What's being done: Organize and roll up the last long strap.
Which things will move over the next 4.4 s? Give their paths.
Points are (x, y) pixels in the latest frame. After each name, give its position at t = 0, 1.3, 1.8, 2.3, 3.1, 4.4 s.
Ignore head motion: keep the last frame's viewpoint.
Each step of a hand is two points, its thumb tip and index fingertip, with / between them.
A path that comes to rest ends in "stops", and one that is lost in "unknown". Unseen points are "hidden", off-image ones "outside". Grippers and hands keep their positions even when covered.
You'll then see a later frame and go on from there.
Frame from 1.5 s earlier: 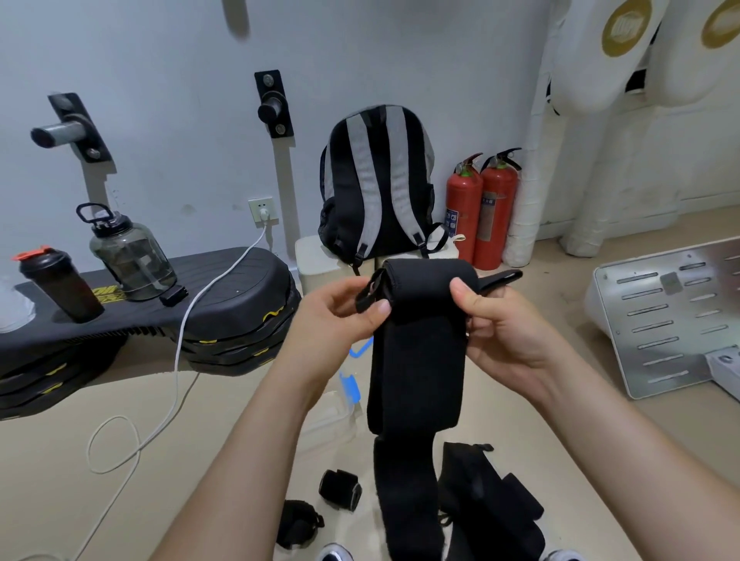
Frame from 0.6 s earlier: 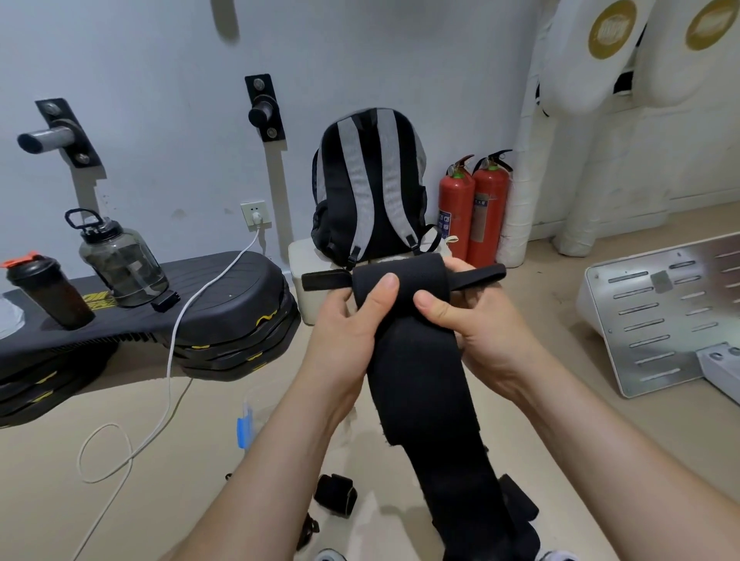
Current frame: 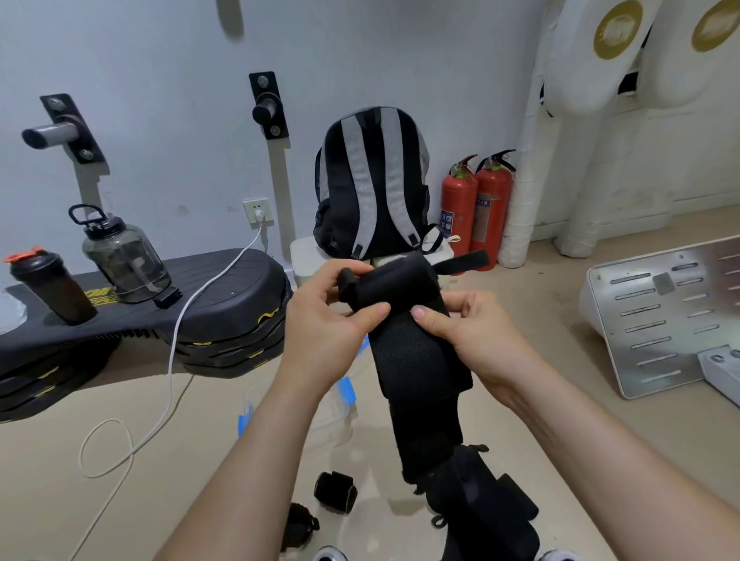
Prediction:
black support strap with white logo: (410, 330) (407, 343) (407, 349) (418, 305) (464, 296) (426, 293)
left hand: (385, 306)/(376, 274) (418, 320)/(402, 294) (396, 339)/(411, 314) (419, 337)/(402, 278) (432, 327)/(432, 282) (370, 357)/(370, 323)
right hand: (411, 311)/(403, 314) (408, 344)/(390, 322) (401, 345)/(388, 327) (404, 289)/(394, 311) (464, 259)/(451, 272) (442, 253)/(412, 255)

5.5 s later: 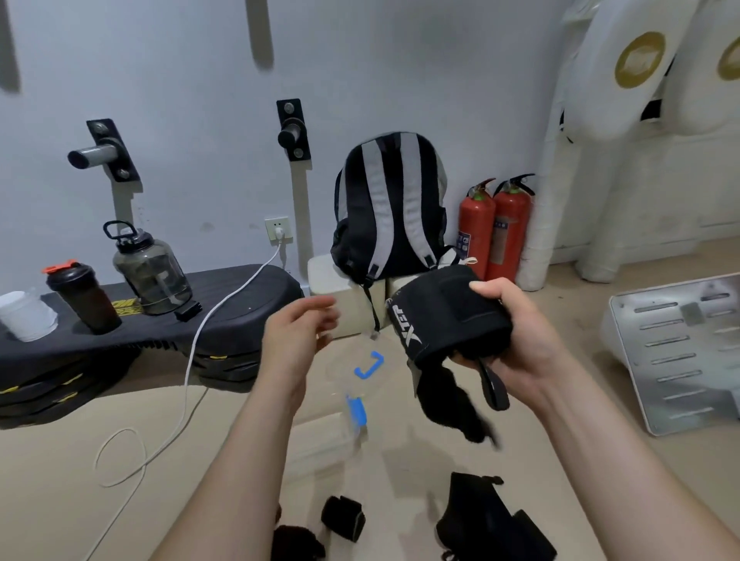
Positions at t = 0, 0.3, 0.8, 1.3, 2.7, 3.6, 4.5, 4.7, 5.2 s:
black support strap with white logo: (449, 318) (447, 326) (459, 314) (464, 312) (403, 361) (408, 350) (434, 325) (447, 322) (456, 317)
left hand: (321, 315)/(336, 302) (412, 319)/(397, 332) (397, 327)/(397, 358) (390, 297)/(390, 299) (413, 343)/(409, 339) (418, 367)/(404, 364) (394, 325)/(367, 305) (434, 355)/(410, 342) (419, 339)/(411, 348)
right hand: (466, 285)/(451, 287) (458, 289)/(440, 290) (486, 273)/(456, 267) (484, 274)/(459, 282) (397, 328)/(397, 340) (393, 341)/(395, 355) (445, 283)/(425, 295) (453, 282)/(429, 296) (474, 277)/(449, 286)

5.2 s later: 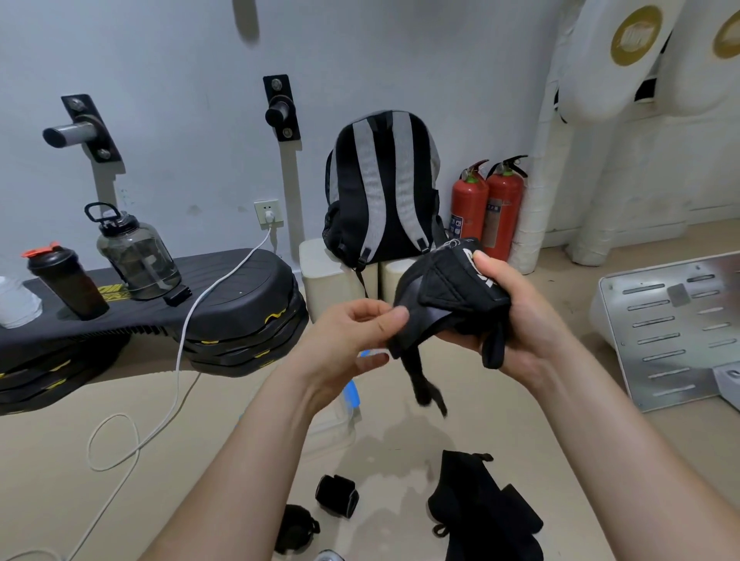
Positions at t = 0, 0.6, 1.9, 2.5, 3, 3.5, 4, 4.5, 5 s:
black support strap with white logo: (449, 294) (442, 298) (400, 323) (401, 331) (407, 327) (383, 313) (422, 328) (429, 322) (401, 335)
left hand: (411, 317)/(404, 326) (388, 314)/(393, 311) (370, 329)/(381, 315) (393, 313)/(374, 325) (408, 323)/(398, 330) (386, 297)/(394, 302) (414, 337)/(434, 305) (430, 339)/(431, 308) (412, 322)/(413, 320)
right hand: (467, 253)/(442, 263) (463, 258)/(434, 269) (416, 276)/(421, 315) (404, 303)/(401, 309) (427, 281)/(397, 311) (396, 312)/(415, 295) (471, 285)/(466, 289) (497, 237)/(481, 263) (448, 323)/(433, 297)

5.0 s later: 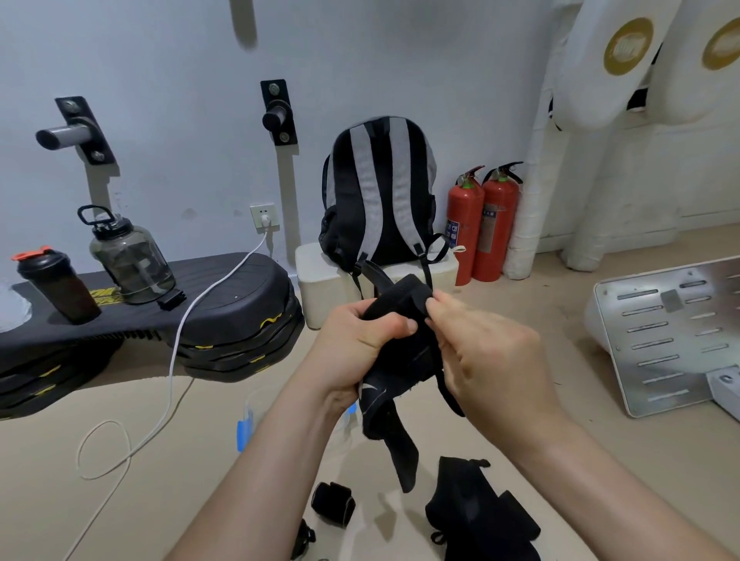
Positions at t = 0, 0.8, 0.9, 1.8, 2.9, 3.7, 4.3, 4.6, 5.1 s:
black support strap with white logo: (401, 341) (395, 308) (394, 315) (418, 315) (420, 327) (430, 304) (426, 305) (451, 309) (435, 310)
left hand: (412, 328)/(414, 326) (397, 316)/(405, 310) (396, 328)/(400, 320) (414, 343)/(419, 335) (429, 325)/(402, 312) (394, 301)/(404, 306) (415, 315)/(417, 298) (439, 330)/(430, 329) (410, 314)/(413, 305)
right hand: (448, 329)/(433, 303) (425, 344)/(424, 270) (417, 338)/(420, 269) (453, 324)/(429, 313) (408, 325)/(411, 290) (427, 306)/(411, 300) (413, 313)/(402, 303) (439, 300)/(430, 294) (430, 321)/(425, 277)

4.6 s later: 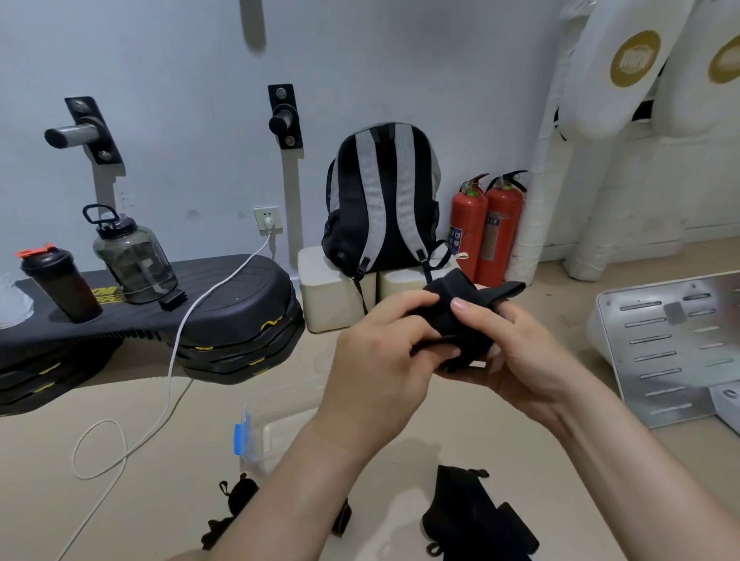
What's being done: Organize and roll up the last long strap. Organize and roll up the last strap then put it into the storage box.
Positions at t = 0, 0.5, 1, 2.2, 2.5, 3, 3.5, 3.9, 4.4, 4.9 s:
black support strap with white logo: (453, 318) (437, 319) (420, 324) (426, 352) (413, 319) (406, 380) (390, 418) (352, 458) (321, 459) (325, 469)
black support strap with velcro tabs: (476, 517) (476, 517) (476, 517) (476, 517) (476, 517) (476, 517) (476, 517) (476, 517) (466, 521) (441, 543)
left hand: (440, 339)/(432, 338) (411, 322)/(414, 313) (416, 332)/(381, 324) (417, 316)/(431, 323) (397, 295)/(394, 289) (407, 345)/(380, 272) (397, 413)/(393, 407) (364, 455)/(343, 460) (344, 473)/(351, 459) (412, 503)/(412, 493)
right hand: (441, 309)/(432, 302) (432, 330)/(428, 285) (426, 344)/(419, 292) (430, 314)/(421, 323) (415, 299)/(423, 288) (395, 374)/(385, 348) (395, 374)/(393, 383) (396, 480)/(403, 451) (440, 539)/(449, 486) (454, 525)/(473, 491)

